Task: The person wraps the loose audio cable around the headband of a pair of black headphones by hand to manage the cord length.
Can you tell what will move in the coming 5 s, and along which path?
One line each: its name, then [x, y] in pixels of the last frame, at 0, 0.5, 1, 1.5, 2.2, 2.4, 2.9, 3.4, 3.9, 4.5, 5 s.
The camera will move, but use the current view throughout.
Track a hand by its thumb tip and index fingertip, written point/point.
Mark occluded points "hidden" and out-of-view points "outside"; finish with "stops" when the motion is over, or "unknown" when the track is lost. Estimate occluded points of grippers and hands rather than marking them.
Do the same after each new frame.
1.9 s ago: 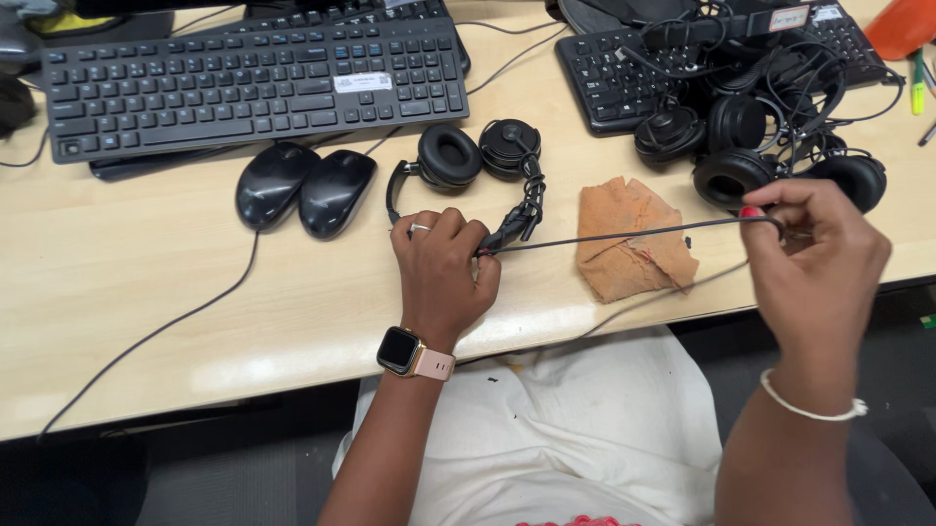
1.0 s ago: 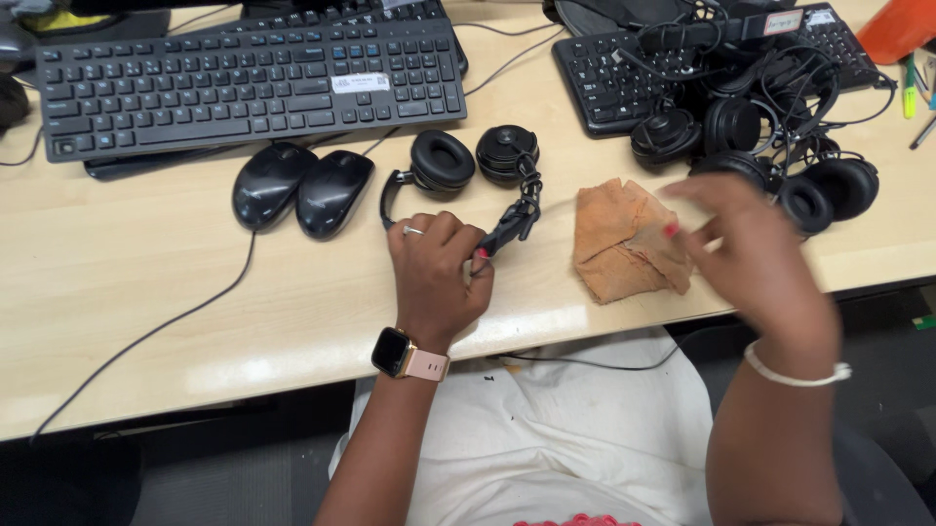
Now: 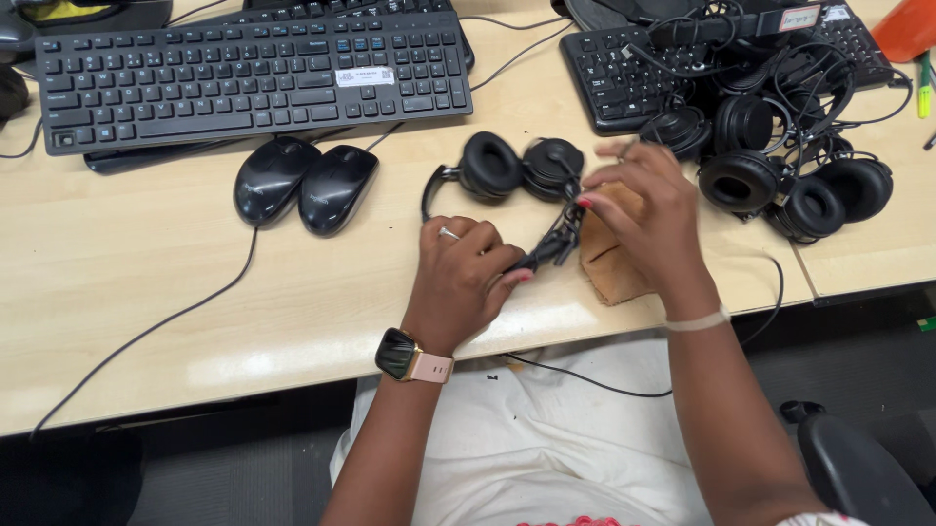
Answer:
black wired headphones: [506, 199] [508, 198] [540, 206] [560, 208] [543, 213] [548, 207] [445, 143] [464, 163] stops
orange cloth: [614, 256] [614, 256] [628, 250] [627, 274] [682, 262] stops
left hand: [528, 277]/[516, 265] [526, 279]/[518, 268] [532, 277]/[510, 257] [526, 276]/[504, 248] [514, 276]/[480, 253] [517, 270]/[482, 243] [497, 204]/[476, 195] [535, 229]/[503, 218] [511, 262]/[526, 212] [522, 240]/[509, 213] [521, 235]/[502, 222]
right hand: [583, 201]/[590, 181] [556, 182]/[569, 175] [572, 161]/[585, 167] [587, 150]/[584, 169] [561, 166]/[556, 183] [568, 184]/[556, 177] [505, 313]/[509, 306] [542, 264]/[553, 283] [539, 258]/[550, 280] [542, 260]/[555, 282] [531, 291]/[547, 298]

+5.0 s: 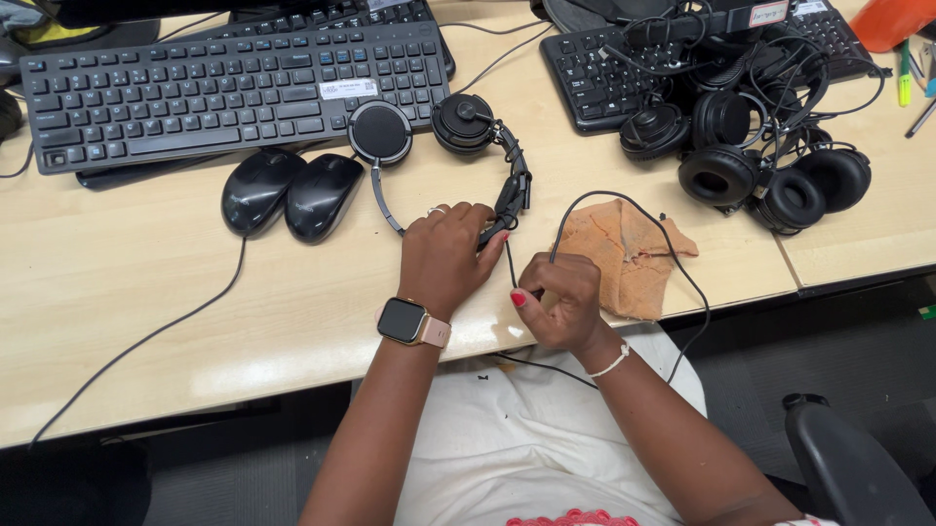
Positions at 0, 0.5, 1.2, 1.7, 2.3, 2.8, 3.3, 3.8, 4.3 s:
black wired headphones: [445, 169] [445, 171] [445, 171] [445, 171] [442, 177] [446, 177] [453, 183] [455, 185] [461, 193]
left hand: [504, 236]/[485, 223] [519, 245]/[513, 222] [502, 238]/[504, 223] [510, 232]/[506, 207] [493, 245]/[500, 233] [490, 244]/[501, 229] [497, 261]/[515, 236] [511, 259]/[517, 232] [525, 276]/[528, 197]
right hand: [512, 289]/[529, 297] [503, 280]/[504, 266] [519, 261]/[523, 236] [534, 248]/[565, 207] [547, 237]/[528, 228] [513, 280]/[516, 262] [553, 267]/[553, 241] [551, 286]/[557, 275] [508, 285]/[510, 261]

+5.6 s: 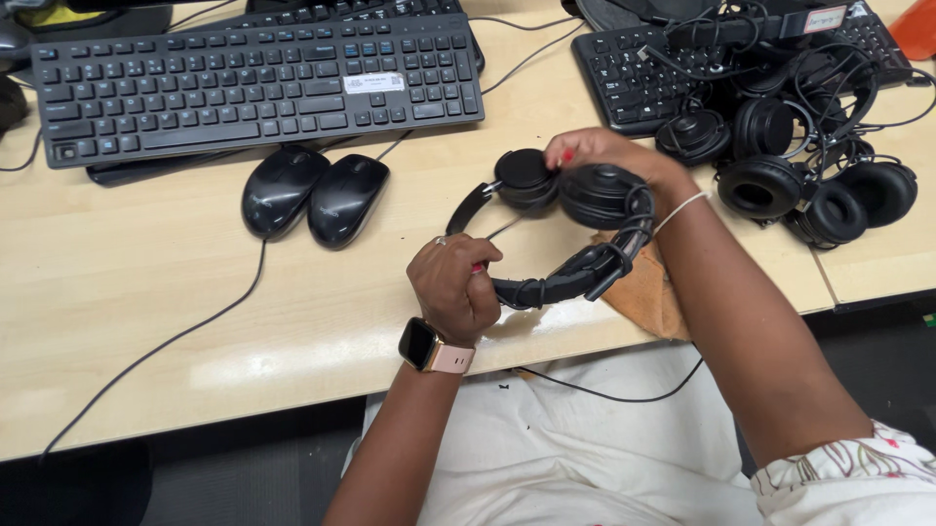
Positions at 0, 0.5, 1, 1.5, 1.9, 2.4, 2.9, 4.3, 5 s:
black wired headphones: [553, 228] [537, 219] [528, 192] [465, 164] [481, 175] [480, 175] [482, 174] stops
orange cloth: [646, 295] [637, 302] [620, 332] [657, 261] stops
left hand: [477, 260]/[492, 259] [458, 252]/[468, 255] [579, 315]/[550, 265] [549, 237]/[505, 238] [555, 240]/[514, 208] [553, 234]/[513, 246] [553, 252]/[526, 236] [531, 230]/[515, 235] [528, 235]/[514, 238]
right hand: [555, 162]/[552, 169] [562, 197]/[543, 183] [548, 101]/[516, 96] [580, 273]/[559, 257] [716, 379]/[659, 378] [578, 267]/[586, 212] [549, 242]/[552, 243] [541, 236]/[550, 232] [540, 239]/[548, 236]

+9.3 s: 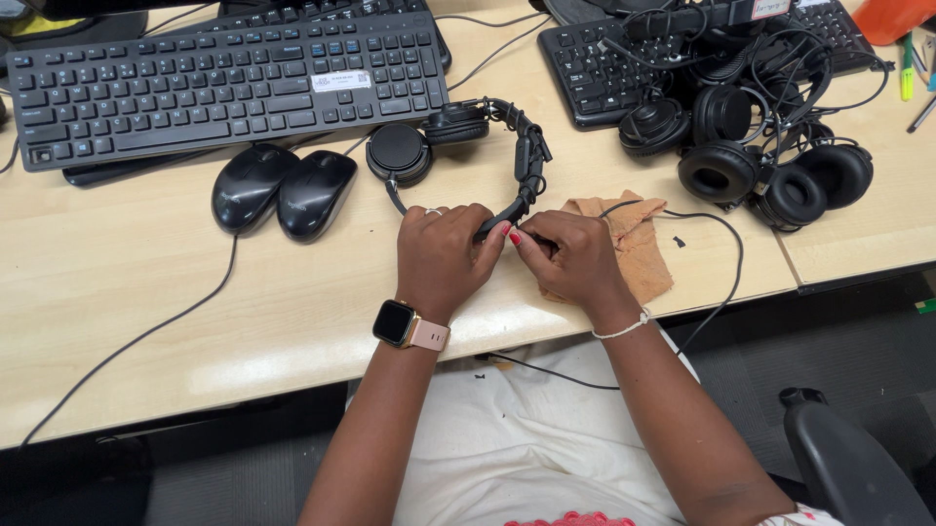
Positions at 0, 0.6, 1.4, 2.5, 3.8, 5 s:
black wired headphones: [461, 167] [461, 168] [467, 165] [486, 185] [541, 210] [450, 158]
orange cloth: [626, 248] [626, 248] [590, 309] [593, 284] [580, 315] [554, 327]
left hand: [506, 226]/[486, 232] [505, 227]/[487, 233] [503, 251]/[512, 201] [487, 249]/[489, 228] [496, 258]/[464, 239] [495, 213]/[468, 205]
right hand: [518, 234]/[524, 234] [518, 235]/[524, 234] [508, 248]/[524, 243] [515, 118]/[525, 135] [550, 182]/[541, 174] [553, 258]/[549, 247]

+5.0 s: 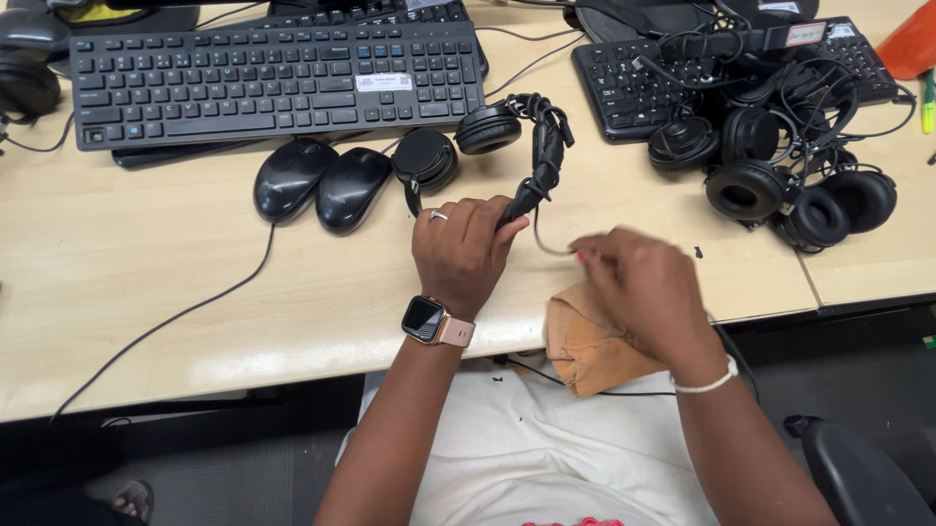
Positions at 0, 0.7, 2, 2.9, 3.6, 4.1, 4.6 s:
left hand: [529, 215]/[504, 205] [536, 225]/[521, 205] [527, 202]/[504, 194] [517, 229]/[519, 201] [513, 232]/[521, 205] [517, 216]/[523, 185] [516, 240]/[543, 188]
right hand: [580, 262]/[575, 252] [519, 231]/[521, 215] [591, 227]/[592, 199] [534, 249]/[532, 254] [535, 249]/[532, 254] [531, 257]/[530, 245] [538, 257]/[532, 249]

